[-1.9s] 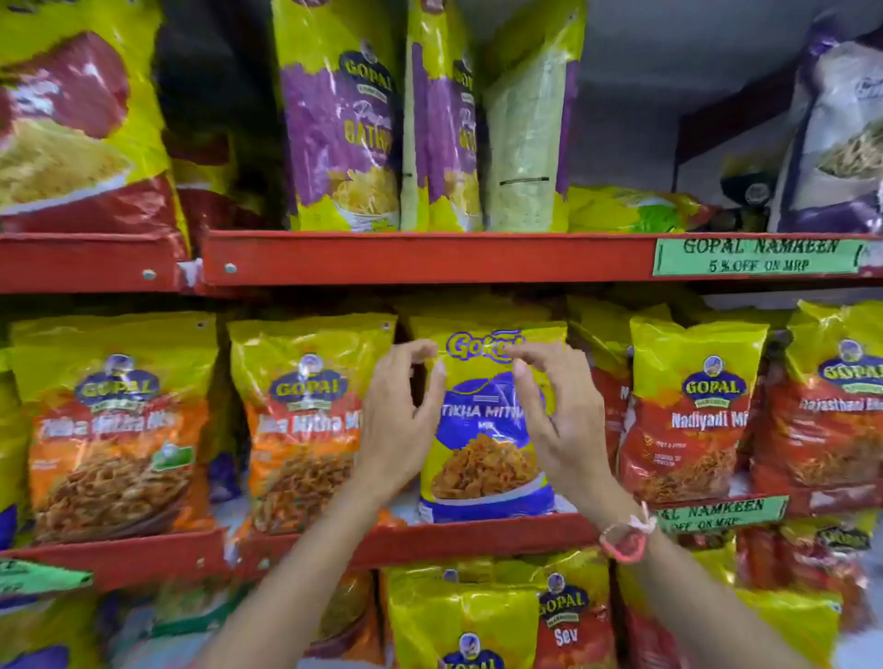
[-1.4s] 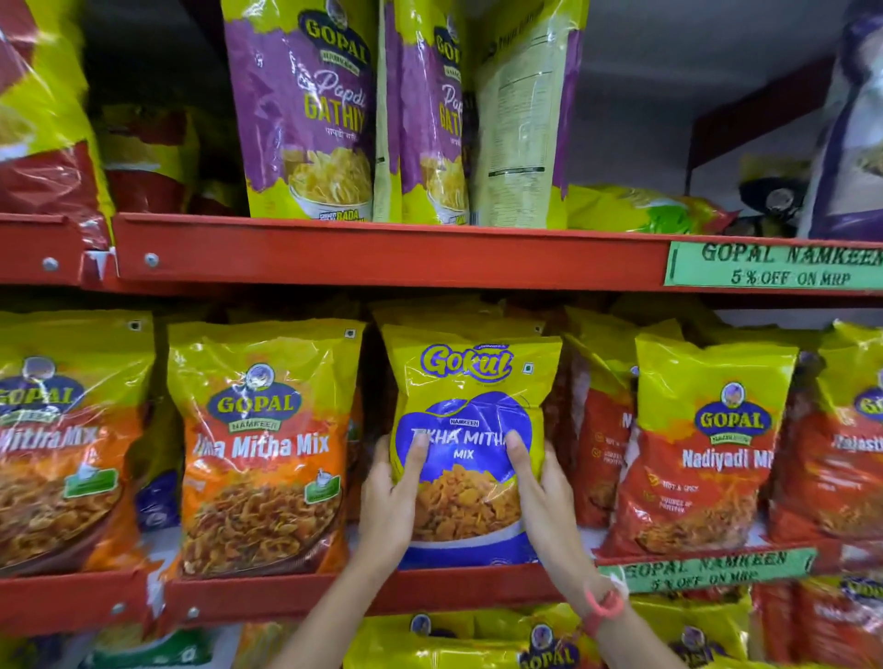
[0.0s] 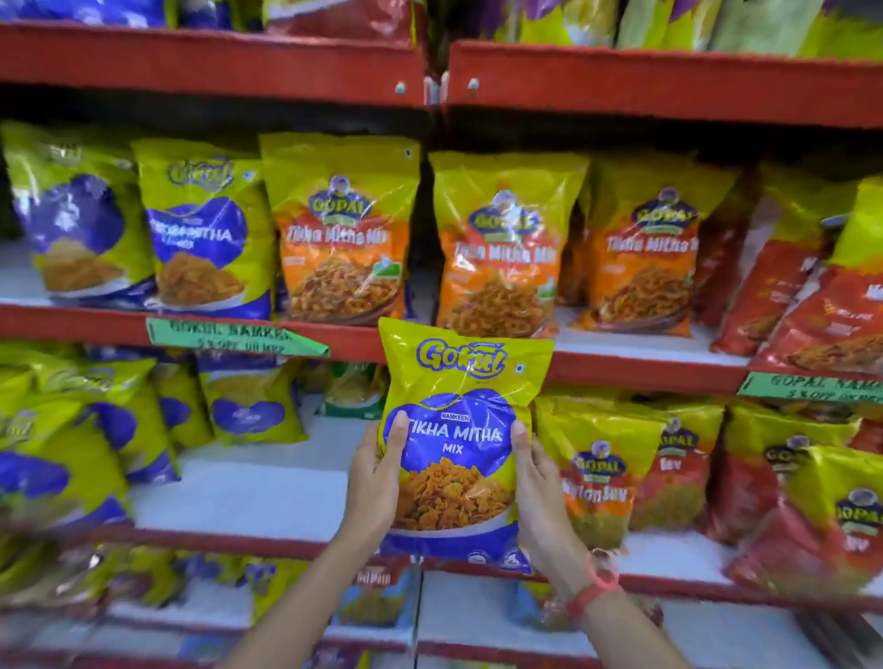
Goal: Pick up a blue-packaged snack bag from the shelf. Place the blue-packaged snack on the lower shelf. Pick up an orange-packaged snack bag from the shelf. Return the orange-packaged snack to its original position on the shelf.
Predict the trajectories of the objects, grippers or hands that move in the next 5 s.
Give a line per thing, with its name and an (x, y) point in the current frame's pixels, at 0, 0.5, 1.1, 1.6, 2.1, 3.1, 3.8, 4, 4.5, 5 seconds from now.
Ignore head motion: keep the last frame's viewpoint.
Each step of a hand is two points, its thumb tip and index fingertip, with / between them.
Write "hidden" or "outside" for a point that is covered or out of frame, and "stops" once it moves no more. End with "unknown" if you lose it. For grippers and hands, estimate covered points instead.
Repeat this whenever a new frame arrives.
blue and yellow Gokul Tikha Mitha Mix bag: (458, 444) (395, 466) (361, 418) (361, 418) (361, 418) (361, 418) (361, 418) (361, 418) (361, 418) (401, 475)
orange and yellow Gopal Tikha Mitha Mix bag: (342, 229) (342, 229) (342, 229) (343, 238) (343, 240) (575, 230) (650, 275) (648, 270) stops
left hand: (405, 416)/(417, 417) (364, 455)/(376, 480) (344, 420)/(363, 439) (276, 224)/(274, 221) (262, 216)/(287, 230) (501, 204)/(521, 211) (623, 240)/(594, 253) (614, 252)/(605, 260) (452, 349)/(478, 349) (378, 457)/(376, 460)
right hand: (509, 420)/(490, 425) (445, 464)/(431, 488) (404, 435)/(404, 436) (378, 228)/(417, 207) (385, 242)/(384, 232) (665, 218)/(644, 226) (720, 270)/(708, 272) (725, 268)/(725, 260) (537, 356)/(522, 346) (445, 456)/(447, 465)

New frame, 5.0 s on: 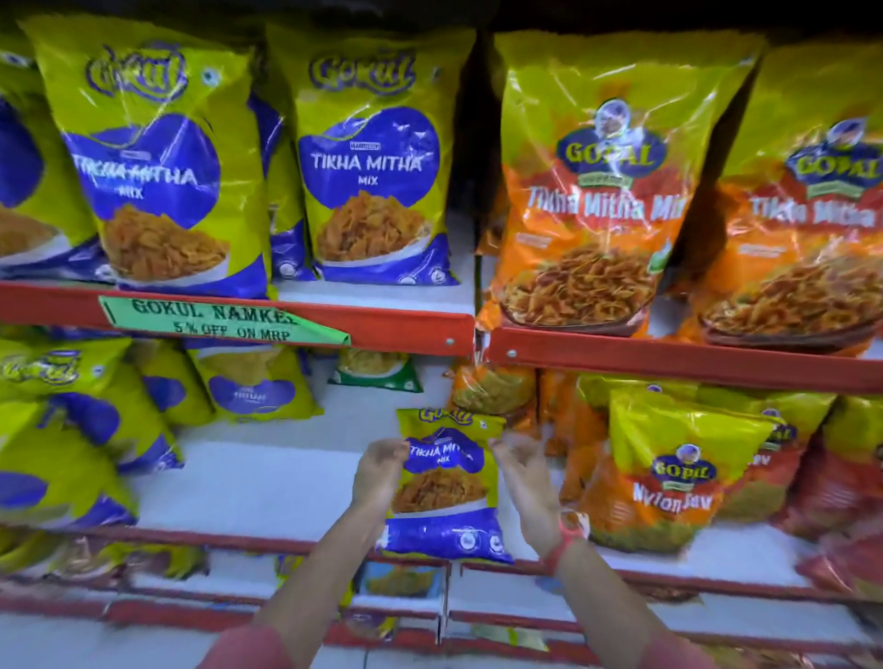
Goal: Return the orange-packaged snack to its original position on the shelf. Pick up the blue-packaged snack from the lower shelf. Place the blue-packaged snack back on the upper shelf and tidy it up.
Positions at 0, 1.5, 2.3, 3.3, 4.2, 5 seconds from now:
blue and yellow Gokul Tikha Mitha Mix bag: (446, 483) (358, 326) (361, 178) (342, 166) (360, 191) (360, 191)
orange and yellow Gopal Tikha Mitha Mix bag: (803, 204) (803, 204) (803, 204) (803, 204) (803, 204) (819, 230)
left hand: (413, 451)/(409, 451) (243, 312)/(296, 319) (280, 172)/(312, 172) (310, 169)/(257, 81) (571, 165)/(576, 108) (801, 78)/(766, 78)
right hand: (491, 448)/(495, 459) (452, 309)/(448, 359) (435, 164)/(426, 174) (358, 196)/(393, 102) (721, 193)/(740, 118) outside

